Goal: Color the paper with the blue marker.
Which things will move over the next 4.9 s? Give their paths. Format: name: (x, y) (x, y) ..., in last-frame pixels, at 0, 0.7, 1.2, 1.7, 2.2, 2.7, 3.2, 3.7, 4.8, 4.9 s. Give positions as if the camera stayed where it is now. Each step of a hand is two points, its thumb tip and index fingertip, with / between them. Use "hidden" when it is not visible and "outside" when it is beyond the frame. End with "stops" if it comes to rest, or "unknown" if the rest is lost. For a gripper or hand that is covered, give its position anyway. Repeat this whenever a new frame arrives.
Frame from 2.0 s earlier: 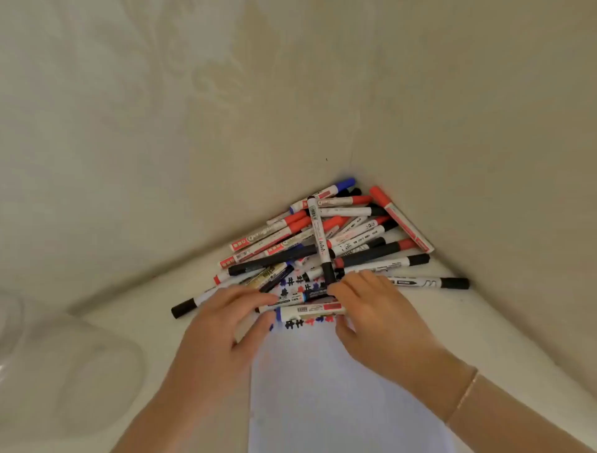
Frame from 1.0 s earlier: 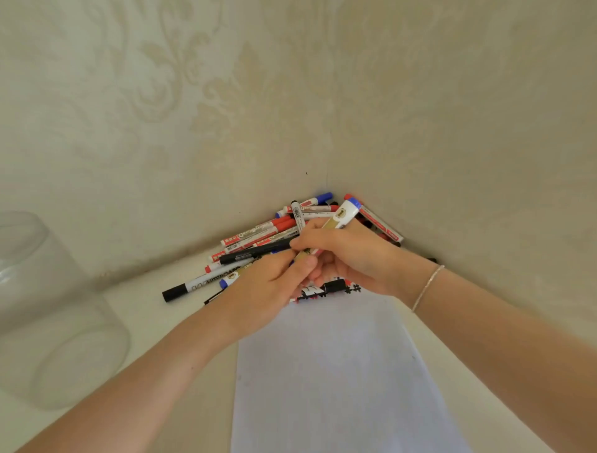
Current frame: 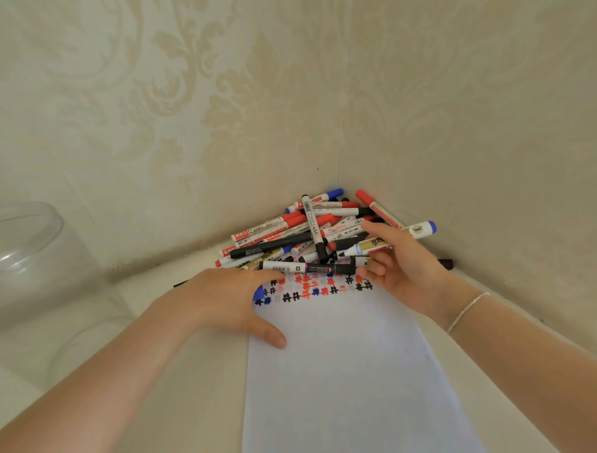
blue marker with gold label: (384, 242) (351, 242) (344, 260) (333, 280) (325, 282) (327, 282) (326, 281) (341, 263) (303, 278) (301, 279)
white paper sheet with colored marks: (347, 364) (365, 360) (353, 348) stops
white marker with barcode and black cap: (310, 268) (269, 273) stops
left hand: (296, 339)/(293, 266) (314, 357)/(306, 269) (306, 353)/(308, 271) (301, 351)/(306, 272) (298, 352)/(301, 272) (299, 353)/(303, 273) (300, 353)/(304, 270) (299, 303)/(284, 284) (280, 248)/(272, 291) (276, 249)/(272, 291)
right hand: (358, 223)/(360, 237) (325, 233)/(329, 248) (310, 245)/(310, 264) (298, 287)/(305, 297) (295, 294)/(303, 297) (294, 294)/(302, 300) (293, 294)/(302, 299) (329, 242)/(317, 253) (312, 246)/(318, 274) (310, 250)/(316, 279)

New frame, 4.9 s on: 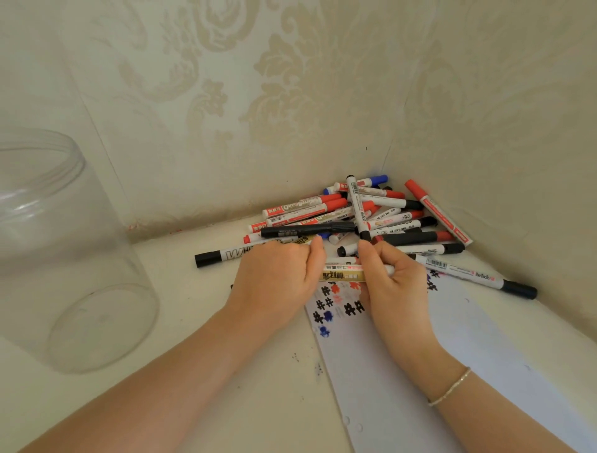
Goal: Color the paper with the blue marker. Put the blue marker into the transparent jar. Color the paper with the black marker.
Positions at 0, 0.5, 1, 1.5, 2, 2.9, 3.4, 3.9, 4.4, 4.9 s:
blue marker with gold label: (343, 273) (299, 144) outside (67, 217) (74, 288) stops
black-capped white whiteboard marker: (231, 254) (219, 257) (211, 258) (180, 187) (199, 178) (315, 188) (413, 241) (384, 268) (380, 268) (377, 269)
left hand: (323, 234)/(309, 281) (283, 111)/(263, 81) unknown
right hand: (361, 241)/(364, 276) (330, 155)/(333, 168) (230, 250)/(217, 224) (185, 194)/(183, 192) (203, 187)/(193, 183) (277, 183)/(308, 196) (339, 241)/(361, 245) (347, 281)/(357, 284) (344, 281)/(355, 287) (341, 282)/(349, 290)

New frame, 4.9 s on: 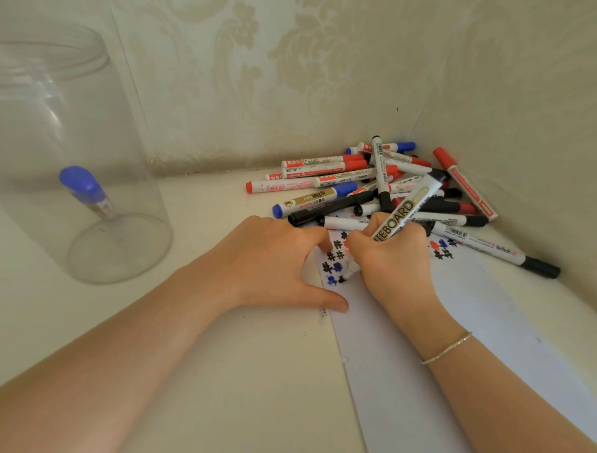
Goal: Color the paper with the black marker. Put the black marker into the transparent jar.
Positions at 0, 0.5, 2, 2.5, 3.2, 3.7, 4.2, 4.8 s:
black-capped white whiteboard marker: (394, 226) (393, 227) (379, 231) (347, 234) (357, 228) hidden hidden (257, 130)
slim black marker: (324, 210) (324, 210) (324, 210) (324, 210) (324, 210) (324, 210) (324, 210) (265, 211)
transparent plastic jar: (82, 159) (82, 159) (82, 159) (82, 159) (82, 159) (82, 159) (82, 159) (35, 154)
left hand: (350, 300)/(331, 245) (350, 300)/(333, 245) (351, 230)/(355, 211) (323, 194)/(336, 227) (346, 223)/(350, 233) outside outside (93, 27)/(102, 60)
right hand: (354, 236)/(362, 244) (355, 238)/(367, 244) (360, 210)/(351, 222) (366, 200)/(376, 229) (364, 211)/(375, 221) outside (253, 133)/(246, 128) (283, 202)/(263, 194)

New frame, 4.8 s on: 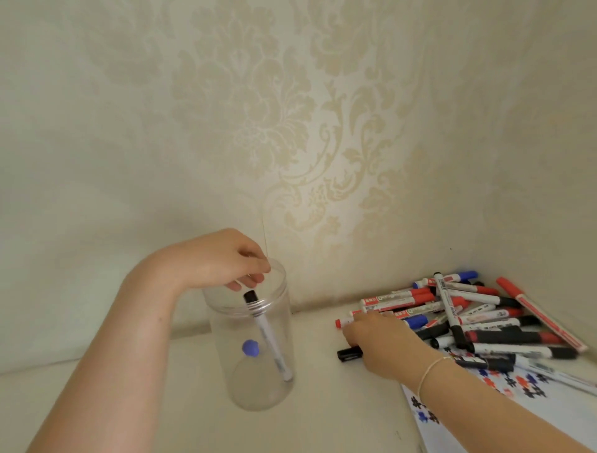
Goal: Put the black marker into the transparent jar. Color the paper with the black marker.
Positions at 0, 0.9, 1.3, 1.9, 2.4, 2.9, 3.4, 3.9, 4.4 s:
slim black marker: (359, 352) (416, 287) (448, 293) (472, 333) (495, 372) (485, 374) (481, 372) (483, 373) (511, 371)
transparent plastic jar: (252, 334) (326, 308) stops
left hand: (272, 263)/(274, 276) (403, 263)/(384, 229) (420, 313)/(417, 310) (478, 353)/(459, 340) (463, 443)/(442, 387) (470, 451)/(442, 383) outside/(442, 384) (469, 452)/(441, 385) (428, 382)/(428, 371)
right hand: (368, 338)/(351, 330) (412, 298)/(404, 282) (459, 315)/(477, 289) (442, 315)/(438, 324) (449, 355)/(466, 373) (452, 371)/(459, 380) (451, 372)/(458, 383) (452, 373)/(461, 383) (459, 339)/(474, 363)

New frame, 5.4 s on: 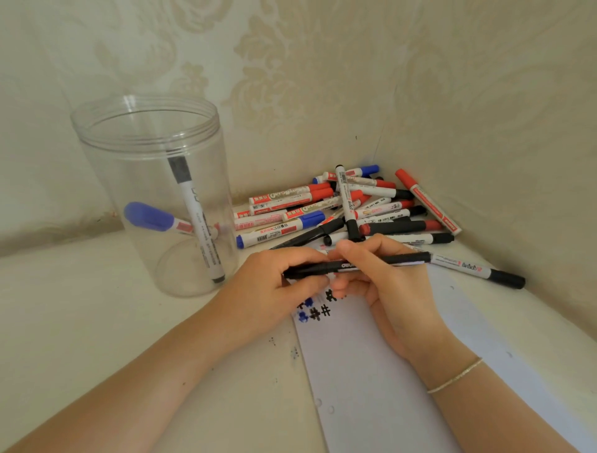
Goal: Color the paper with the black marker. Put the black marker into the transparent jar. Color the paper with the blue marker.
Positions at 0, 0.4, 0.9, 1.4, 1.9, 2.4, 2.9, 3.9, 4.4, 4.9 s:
slim black marker: (357, 265) (346, 263) (340, 228) outside (187, 191) (193, 238) stops
blue marker with gold label: (280, 230) (280, 230) (280, 230) (258, 237) (258, 169) (358, 154) (359, 190) (393, 196) (390, 220) (380, 201)
white marker with barcode and black cap: (325, 259) (325, 259) (325, 259) (325, 259) (325, 259) (325, 259) (325, 259) (370, 283) (353, 252) (340, 245)
left hand: (327, 277)/(344, 262) (329, 254)/(343, 274) (325, 221)/(314, 214) outside (184, 135)/(192, 134) (340, 185)/(330, 175) (342, 220)/(349, 227) (360, 303)/(348, 293) (352, 279)/(335, 263) (357, 300)/(334, 268)
right hand: (344, 245)/(339, 259) (359, 232)/(370, 255) (349, 199)/(354, 221) (270, 218)/(257, 203) (256, 175)/(247, 161) (358, 149)/(354, 157) (306, 194)/(322, 201) (362, 188)/(356, 176) (377, 266)/(370, 232) (372, 250)/(359, 214)

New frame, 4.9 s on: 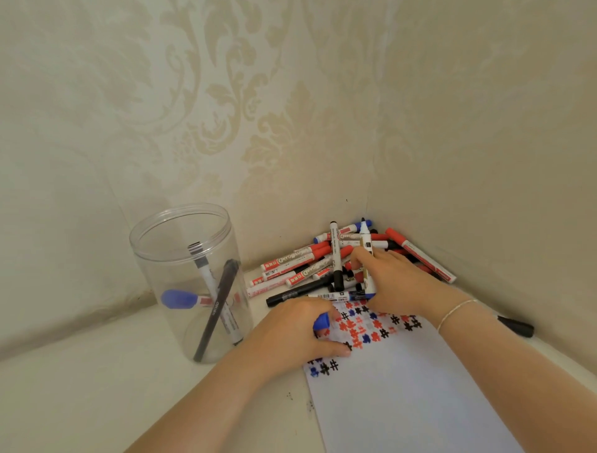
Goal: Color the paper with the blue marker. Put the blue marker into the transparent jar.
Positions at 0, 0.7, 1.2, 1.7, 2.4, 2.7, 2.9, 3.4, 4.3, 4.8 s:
blue marker with gold label: (368, 258) (389, 292) (377, 308) (371, 310) (371, 312) (370, 311) (376, 310) (369, 305) (344, 312) (264, 96)
left hand: (357, 349)/(336, 320) (323, 329)/(327, 319) (339, 345)/(334, 313) (341, 350)/(337, 313) (342, 350)/(337, 313) (341, 351)/(336, 314) (339, 341)/(330, 321) (339, 326)/(334, 317) (328, 289)/(326, 328) (264, 64)/(252, 61)
right hand: (369, 300)/(353, 269) (371, 273)/(358, 274) (345, 313)/(355, 320) (343, 318)/(359, 321) (342, 320)/(356, 323) (342, 318)/(357, 320) (341, 313)/(356, 320) (354, 292)/(353, 296) (347, 284)/(360, 309) (324, 196)/(335, 210)

